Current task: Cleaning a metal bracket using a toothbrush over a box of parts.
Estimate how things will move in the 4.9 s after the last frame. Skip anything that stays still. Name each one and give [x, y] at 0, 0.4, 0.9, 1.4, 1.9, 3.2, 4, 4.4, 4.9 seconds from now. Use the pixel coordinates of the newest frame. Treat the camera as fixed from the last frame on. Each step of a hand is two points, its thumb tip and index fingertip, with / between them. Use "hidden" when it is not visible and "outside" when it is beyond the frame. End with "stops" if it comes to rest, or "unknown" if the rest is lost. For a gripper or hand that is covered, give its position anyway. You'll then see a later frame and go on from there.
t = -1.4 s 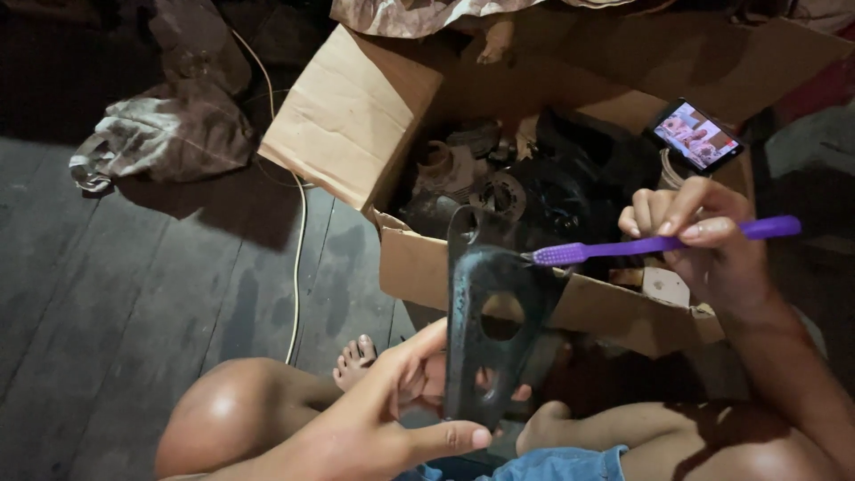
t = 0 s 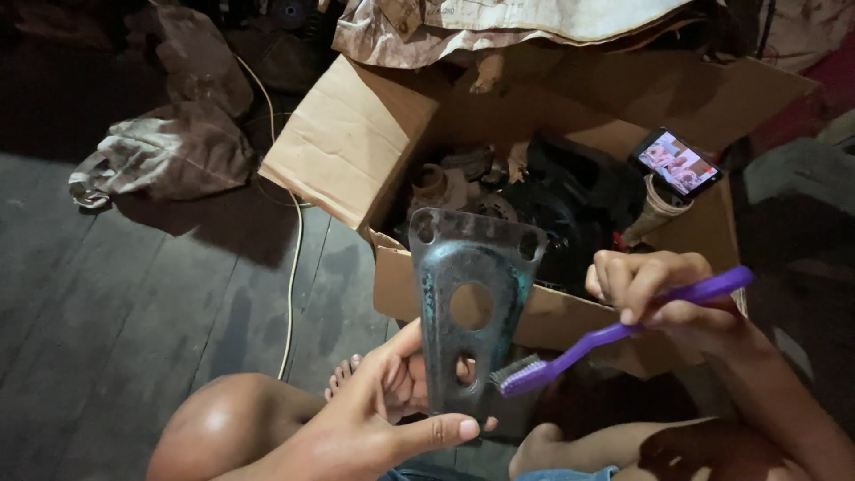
purple toothbrush: [625, 327] [635, 290] [645, 264] [652, 260] [658, 251] [660, 215] [612, 311] [607, 341] [596, 314]
left hand: [469, 433]/[477, 352] [466, 430]/[482, 332] [464, 435]/[483, 332] [466, 433]/[483, 340] [467, 436]/[483, 339] [465, 425]/[479, 323] [466, 427]/[480, 341] stops
right hand: [659, 320]/[635, 327] [661, 284]/[645, 287] [670, 257]/[654, 259] [677, 252]/[660, 255] [682, 242]/[667, 245] [680, 216]/[669, 207] [640, 306]/[617, 307] [636, 330]/[614, 341] [626, 294]/[597, 312]

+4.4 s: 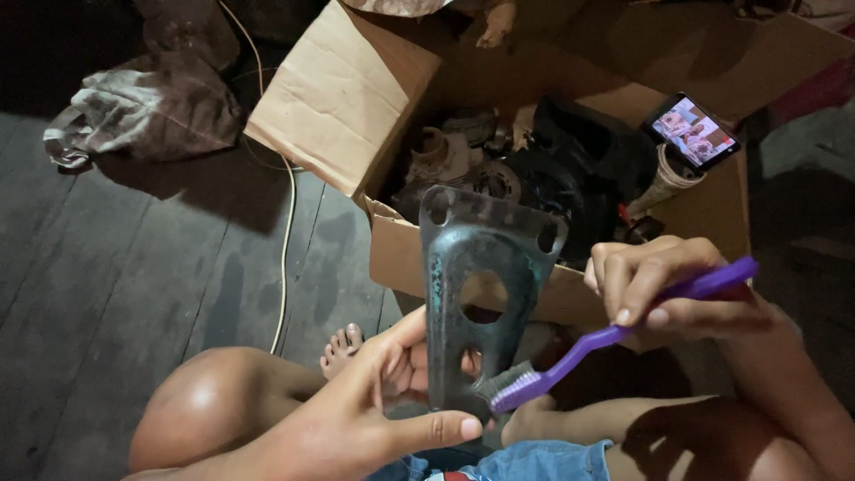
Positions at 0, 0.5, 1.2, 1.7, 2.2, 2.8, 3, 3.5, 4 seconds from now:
dark triangular metal bracket: [481, 297] [477, 295] [470, 290] [481, 300] [481, 301] [481, 298] [486, 299] [482, 305] [549, 324]
purple toothbrush: [624, 330] [613, 300] [559, 302] [565, 305] [562, 345] [558, 327] [560, 320] hidden hidden
left hand: [470, 431]/[492, 329] [469, 430]/[490, 323] [466, 418]/[479, 339] [474, 426]/[495, 340] [470, 432]/[490, 339] [470, 421]/[491, 317] [469, 421]/[497, 322] [474, 438]/[494, 335] [545, 429]/[560, 344]
right hand: [656, 320]/[631, 331] [648, 280]/[613, 298] [588, 279]/[570, 284] [597, 309]/[582, 309] [610, 370]/[570, 348] [594, 318]/[565, 320] [603, 303]/[572, 313] [842, 169]/[834, 134] outside/[611, 465]

